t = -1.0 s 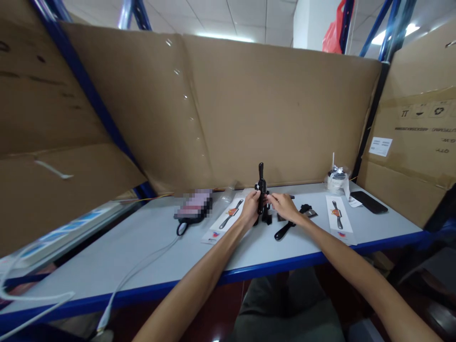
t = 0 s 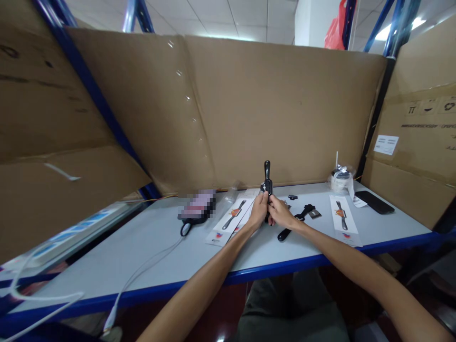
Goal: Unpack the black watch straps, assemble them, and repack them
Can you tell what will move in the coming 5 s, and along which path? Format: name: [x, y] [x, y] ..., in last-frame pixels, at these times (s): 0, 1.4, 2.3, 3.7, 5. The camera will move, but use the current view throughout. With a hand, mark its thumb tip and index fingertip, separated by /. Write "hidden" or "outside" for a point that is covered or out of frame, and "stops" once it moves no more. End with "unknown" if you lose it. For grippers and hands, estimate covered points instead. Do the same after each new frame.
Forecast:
black two-handled strap-like tool (spokeshave): [267, 187] [269, 183] [269, 184] [294, 171] [308, 192]
right hand: [264, 205]/[267, 205] [270, 201]/[268, 199] [267, 202]/[270, 203] [303, 177]/[301, 184] [315, 187]/[312, 187]

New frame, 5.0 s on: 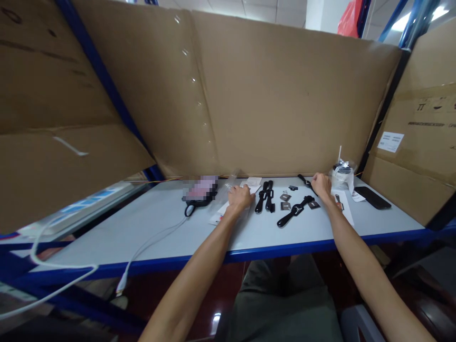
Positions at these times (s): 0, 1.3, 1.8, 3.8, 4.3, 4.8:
black two-handled strap-like tool (spokeshave): [269, 195] [267, 193] [266, 191] hidden hidden [261, 177]
left hand: [255, 193]/[248, 189] [260, 197]/[261, 195] [260, 200]/[262, 196] unknown
right hand: [315, 181]/[312, 180] [288, 194]/[289, 191] [291, 193]/[290, 193] unknown

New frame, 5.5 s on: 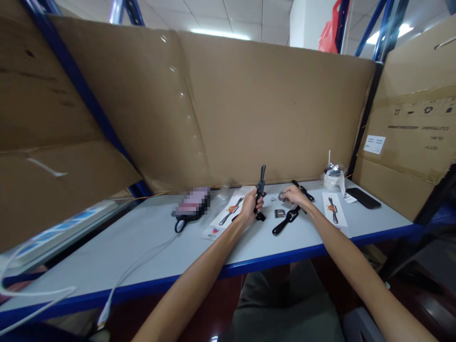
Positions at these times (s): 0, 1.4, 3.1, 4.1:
black two-handled strap-like tool (spokeshave): [260, 187] [270, 191] [262, 191] [264, 191]
small square metal blade: [283, 198] [274, 196] [261, 190] [263, 191]
left hand: [259, 185]/[262, 194] [271, 194]/[267, 200] [264, 192]/[262, 198] [265, 192]/[263, 198]

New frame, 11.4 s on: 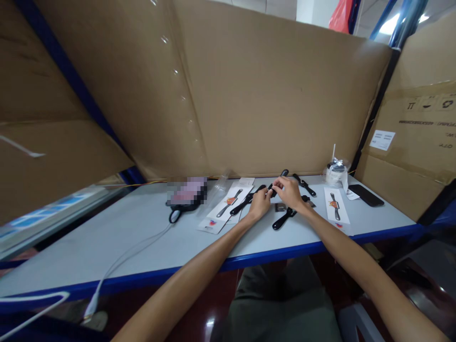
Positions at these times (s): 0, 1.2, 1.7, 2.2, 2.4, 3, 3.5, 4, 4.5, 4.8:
black two-handled strap-like tool (spokeshave): [272, 189] [270, 187] [271, 186] [270, 186] [270, 182] stops
left hand: [272, 190]/[271, 197] [268, 189]/[268, 192] [269, 189]/[270, 192] [269, 190]/[268, 191] [268, 188]/[266, 189] [267, 186]/[269, 180] [269, 187]/[271, 180] stops

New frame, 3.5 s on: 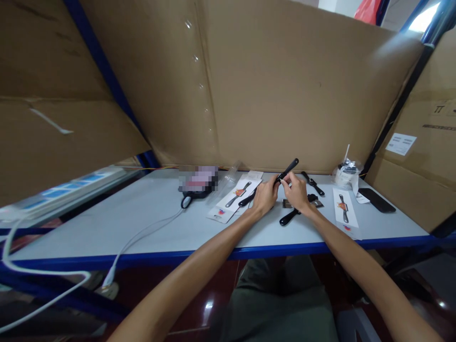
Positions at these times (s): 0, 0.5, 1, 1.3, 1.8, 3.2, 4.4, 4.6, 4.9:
left hand: [278, 183]/[281, 177] [278, 184]/[281, 179] [279, 184]/[280, 178] [279, 182]/[280, 179] [279, 183]/[281, 181] [276, 185]/[278, 182] [275, 186]/[278, 185] stops

